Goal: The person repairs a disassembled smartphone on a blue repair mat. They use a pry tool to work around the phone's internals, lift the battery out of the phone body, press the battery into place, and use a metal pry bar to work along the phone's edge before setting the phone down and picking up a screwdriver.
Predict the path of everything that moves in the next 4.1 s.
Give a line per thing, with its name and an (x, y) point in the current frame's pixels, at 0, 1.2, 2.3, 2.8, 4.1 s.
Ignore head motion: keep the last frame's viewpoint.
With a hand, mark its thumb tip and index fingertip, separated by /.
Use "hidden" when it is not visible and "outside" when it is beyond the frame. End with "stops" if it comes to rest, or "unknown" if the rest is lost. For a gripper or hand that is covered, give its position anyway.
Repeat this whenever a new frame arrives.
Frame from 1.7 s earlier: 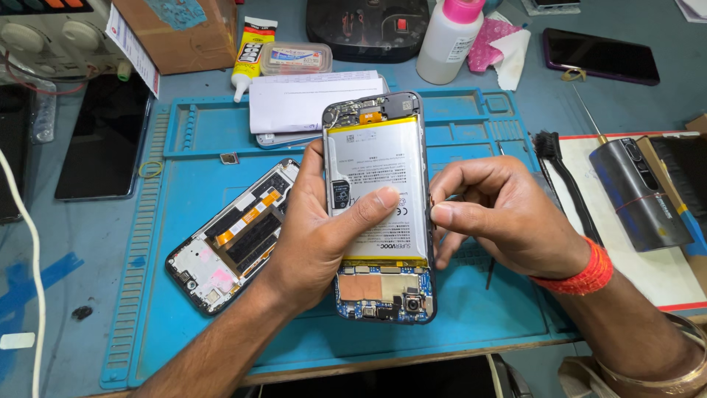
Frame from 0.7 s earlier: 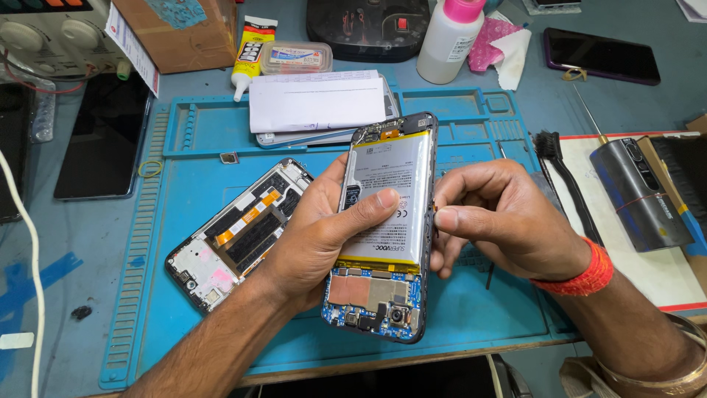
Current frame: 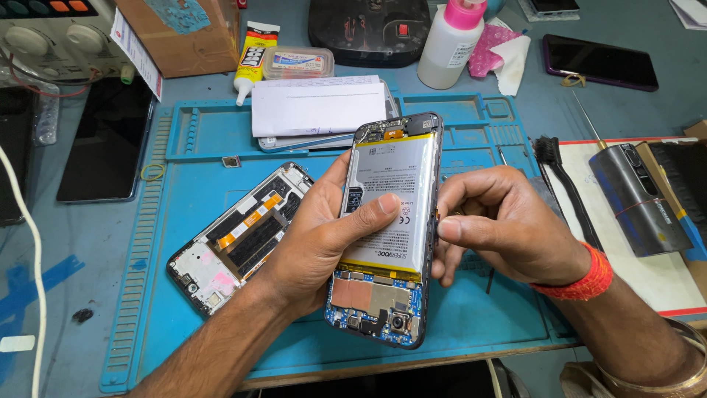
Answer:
opened smartphone body with silver battery: (386, 229) (375, 204) (381, 206) (376, 204) (373, 200)
left hand: (394, 198)/(397, 154) (389, 203)/(361, 129) (400, 208)/(362, 126) (398, 210)/(357, 125) (388, 193)/(354, 129)
right hand: (453, 225)/(440, 224) (447, 219)/(444, 226) (443, 217)/(430, 211) (432, 216)/(420, 214) (439, 212)/(431, 212)

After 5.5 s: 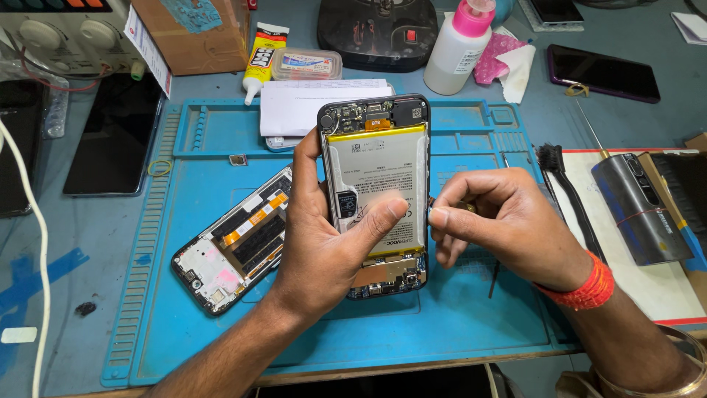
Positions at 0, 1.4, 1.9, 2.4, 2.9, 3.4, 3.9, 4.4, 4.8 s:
left hand: (400, 205)/(350, 126) (402, 205)/(360, 133) (395, 197)/(360, 136) (395, 198)/(361, 138) (392, 198)/(355, 135) (394, 200)/(353, 130) (400, 205)/(353, 130) (396, 203)/(354, 129) (391, 199)/(359, 134)
right hand: (440, 215)/(438, 227) (441, 216)/(437, 219) (441, 209)/(434, 212) (437, 212)/(434, 216) (434, 212)/(432, 215) (438, 213)/(434, 211) (438, 217)/(437, 216) (440, 217)/(437, 219) (450, 210)/(432, 208)

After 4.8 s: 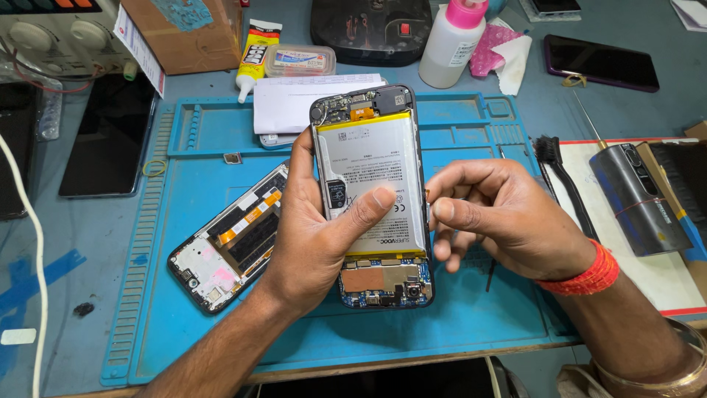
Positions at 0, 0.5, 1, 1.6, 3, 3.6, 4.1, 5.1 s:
opened smartphone body with silver battery: (371, 197) (373, 199) (372, 198) (373, 198) (378, 261) (396, 241) (401, 244) (399, 252)
left hand: (387, 194)/(355, 130) (394, 199)/(359, 130) (393, 201)/(354, 128) (393, 201)/(358, 131) (396, 224)/(426, 190) (371, 274)/(369, 235) (376, 259)/(380, 234) (385, 267)/(391, 241)
right hand: (447, 205)/(429, 203) (443, 215)/(427, 211) (442, 217)/(429, 213) (443, 217)/(430, 212) (436, 234)/(438, 200) (436, 247)/(435, 222) (438, 255)/(440, 230) unknown

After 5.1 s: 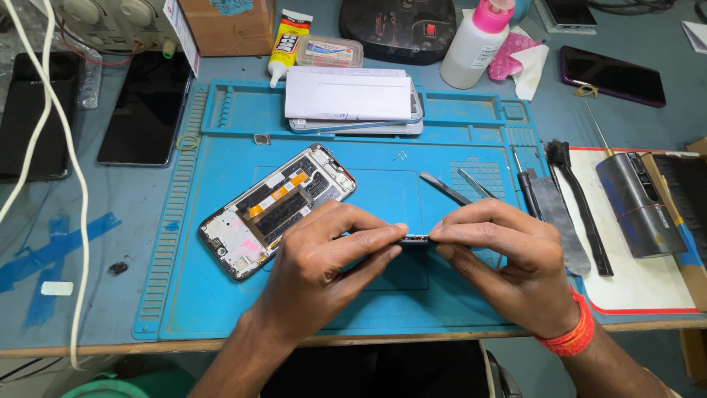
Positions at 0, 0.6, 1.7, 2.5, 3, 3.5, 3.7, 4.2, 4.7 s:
opened smartphone body with silver battery: (411, 240) (415, 246) (418, 264) (422, 267) (423, 263) (423, 260) (422, 259) (420, 256) (426, 255)
silver metal tweezers: (484, 191) (484, 191) (484, 191) (484, 191) (474, 181) (503, 167) (582, 167) (519, 272) (518, 271)
black flat pry tool: (455, 196) (455, 196) (455, 196) (455, 196) (465, 167) (468, 194) stops
left hand: (396, 254)/(405, 229) (396, 262)/(406, 242) (396, 283)/(407, 255) (402, 294)/(412, 277) (404, 289)/(414, 268) (403, 284)/(412, 263) (402, 283)/(409, 264) (403, 283)/(412, 250) (405, 284)/(414, 265)

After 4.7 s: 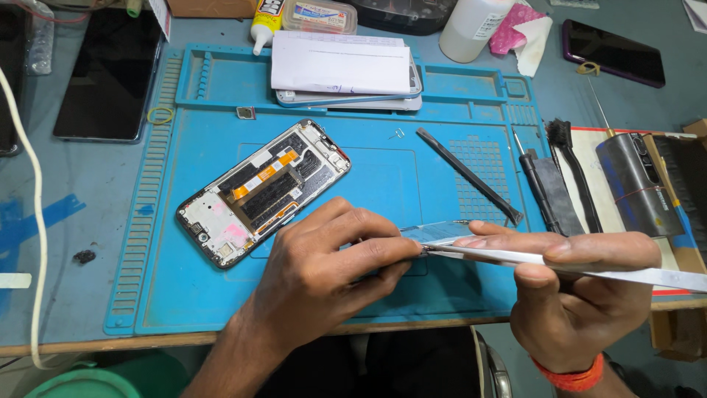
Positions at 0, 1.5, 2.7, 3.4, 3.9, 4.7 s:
opened smartphone body with silver battery: (422, 239) (420, 239) (416, 238) (418, 238) (418, 237) (407, 239)
silver metal tweezers: (566, 265) (551, 269) (537, 291) (544, 259) (535, 258) (621, 241)
left hand: (400, 269)/(410, 249) (406, 267)/(414, 250) (399, 267)/(411, 244) (403, 263)/(414, 245) (403, 265)/(417, 246) (362, 262)/(368, 204)
right hand: (539, 260)/(564, 249) (533, 284)/(558, 272) (511, 279)/(542, 273) (528, 260)/(543, 253) (522, 255)/(541, 244) (614, 231)/(565, 231)

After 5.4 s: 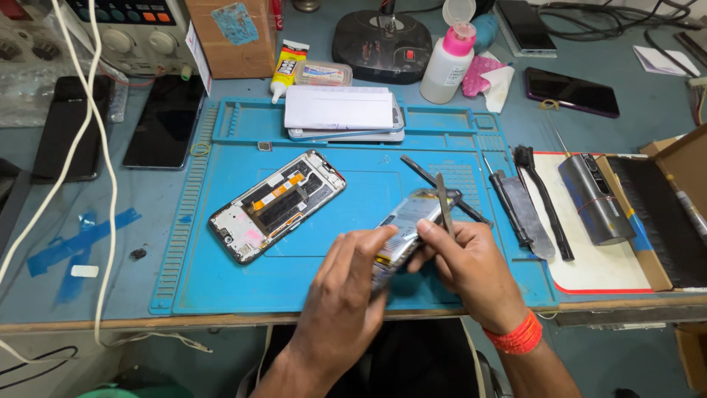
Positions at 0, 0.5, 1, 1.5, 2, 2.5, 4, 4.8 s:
opened smartphone body with silver battery: (402, 234) (394, 228) (398, 240) (415, 240) (413, 242) stops
silver metal tweezers: (445, 210) (429, 216) (441, 230) (535, 197) (542, 231) (508, 238) (480, 226) (492, 238)
left hand: (396, 281)/(392, 227) (411, 288)/(377, 219) (394, 252)/(388, 207) (392, 246)/(406, 230) (389, 250)/(400, 234) (391, 251)/(398, 234) stops
right hand: (429, 225)/(420, 262) (399, 246)/(396, 235) (430, 249)/(423, 236) (552, 167)/(511, 186) (533, 229)/(513, 207) (488, 241)/(500, 228) (486, 227)/(485, 220) (493, 243)/(497, 231)

